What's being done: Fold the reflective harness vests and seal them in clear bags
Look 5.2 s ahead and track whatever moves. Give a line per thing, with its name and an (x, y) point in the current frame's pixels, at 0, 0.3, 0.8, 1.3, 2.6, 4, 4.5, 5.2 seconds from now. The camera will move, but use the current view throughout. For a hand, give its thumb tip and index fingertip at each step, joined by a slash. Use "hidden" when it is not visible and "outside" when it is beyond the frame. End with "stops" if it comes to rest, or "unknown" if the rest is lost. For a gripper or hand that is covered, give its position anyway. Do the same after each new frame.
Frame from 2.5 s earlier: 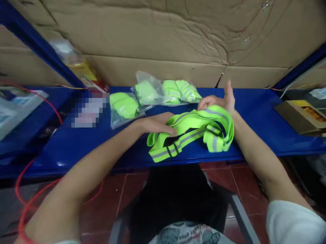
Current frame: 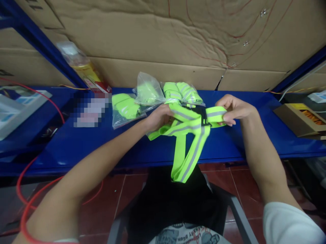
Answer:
neon green reflective harness vest: (187, 129) (184, 175) (186, 136) (185, 142) (194, 136) (189, 126) (185, 136) (184, 131)
left hand: (179, 115)/(181, 117) (150, 195)/(162, 189) (173, 126)/(176, 122) (169, 133)/(175, 131) (159, 120)/(160, 119) (140, 104)/(135, 101) (149, 117)/(147, 115) (149, 111)/(143, 109)
right hand: (223, 121)/(220, 122) (220, 166)/(207, 161) (197, 117)/(201, 118) (194, 122)/(199, 124) (222, 121)/(219, 119) (237, 113)/(241, 109) (221, 121)/(221, 119) (212, 114)/(215, 112)

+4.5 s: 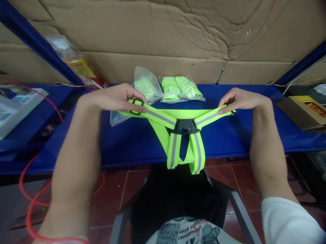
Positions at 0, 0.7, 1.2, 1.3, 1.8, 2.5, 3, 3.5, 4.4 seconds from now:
neon green reflective harness vest: (183, 132) (183, 127) (184, 127) (184, 127) (184, 123) (185, 124) (183, 131) (179, 136) (178, 133)
left hand: (146, 114)/(144, 111) (146, 108)/(139, 105) (151, 106)/(146, 101) (151, 102)/(143, 96) (149, 81)/(152, 80) (156, 81)/(152, 81) (182, 109)/(180, 109) (182, 119)/(178, 107) (171, 103)/(162, 108)
right hand: (220, 115)/(221, 114) (211, 109)/(215, 106) (210, 107)/(211, 102) (210, 103)/(211, 96) (222, 81)/(219, 84) (214, 77)/(210, 81) (202, 80)/(195, 91) (183, 109)/(184, 113) (183, 126)/(179, 113)

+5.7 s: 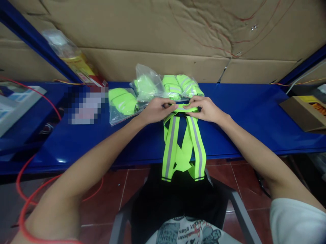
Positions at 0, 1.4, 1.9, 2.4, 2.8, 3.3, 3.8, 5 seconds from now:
neon green reflective harness vest: (183, 136) (183, 133) (184, 130) (185, 133) (185, 133) (186, 134) (185, 133) (190, 131)
left hand: (178, 107)/(176, 107) (177, 109)/(173, 107) (177, 107)/(173, 108) (177, 109)/(178, 100) (178, 109)/(179, 104) (179, 115)/(181, 110) (177, 113)/(177, 105) (179, 121)/(177, 108)
right hand: (186, 114)/(183, 110) (186, 108)/(191, 111) (189, 108)/(190, 108) (187, 109)/(188, 106) (190, 111)/(187, 107) (188, 114)/(190, 112) (191, 115)/(187, 104) (190, 124)/(191, 112)

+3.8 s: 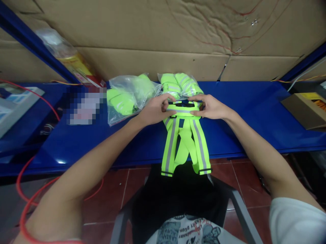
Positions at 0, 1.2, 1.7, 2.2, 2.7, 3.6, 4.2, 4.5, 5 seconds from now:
neon green reflective harness vest: (184, 133) (189, 130) (181, 120) (186, 120) (185, 119) (185, 120) (184, 114) (184, 111) (186, 114)
left hand: (176, 113)/(176, 104) (178, 120)/(176, 107) (171, 109)/(174, 99) (172, 109)/(176, 100) (175, 110)/(177, 101) (176, 119)/(180, 117) (176, 116)/(173, 105) (178, 113)/(178, 99) (176, 124)/(184, 109)
right hand: (190, 115)/(186, 103) (189, 123)/(190, 111) (184, 115)/(190, 101) (188, 114)/(191, 101) (190, 113)/(192, 106) (192, 118)/(191, 108) (188, 116)/(191, 103) (188, 113)/(194, 100) (194, 115)/(198, 109)

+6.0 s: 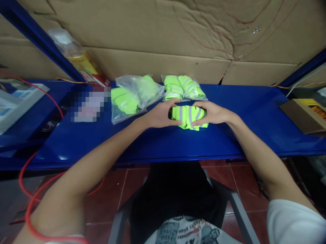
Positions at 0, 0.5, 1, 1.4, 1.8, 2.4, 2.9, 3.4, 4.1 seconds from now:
neon green reflective harness vest: (187, 117) (188, 103) (187, 99) (177, 99) (151, 83) (173, 109) (175, 112) (176, 103) (171, 100)
clear plastic bag: (139, 89) (139, 89) (139, 89) (139, 89) (139, 89) (158, 77) (176, 70) (179, 72) (179, 64)
left hand: (183, 125)/(184, 106) (185, 110)/(183, 98) (189, 107)/(183, 91) (180, 97)/(174, 85) (144, 74)/(146, 70) (172, 105)/(175, 93) (177, 108)/(179, 95) (179, 102)/(165, 91) (176, 101)/(160, 90)
right hand: (193, 127)/(194, 115) (187, 116)/(197, 103) (181, 110)/(187, 99) (194, 102)/(181, 96) (169, 108)/(163, 99) (175, 91)/(172, 82) (188, 94)/(181, 87) (188, 95)/(185, 82) (183, 94)/(182, 93)

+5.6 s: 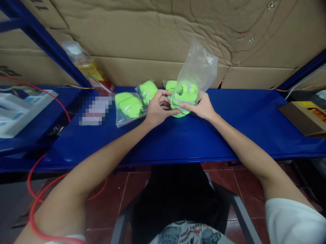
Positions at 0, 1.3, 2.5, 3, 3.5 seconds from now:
neon green reflective harness vest: (184, 98) (181, 89) (179, 94) (177, 94) (176, 94)
clear plastic bag: (195, 73) (181, 78) (180, 92) (177, 92) (177, 92)
left hand: (180, 114)/(171, 97) (181, 109)/(172, 105) (176, 109)/(175, 93) (175, 103)/(176, 100) (172, 107)/(172, 96)
right hand: (179, 107)/(181, 95) (180, 111)/(191, 75) (182, 100)/(183, 96) (183, 103)/(182, 96) (185, 107)/(183, 93)

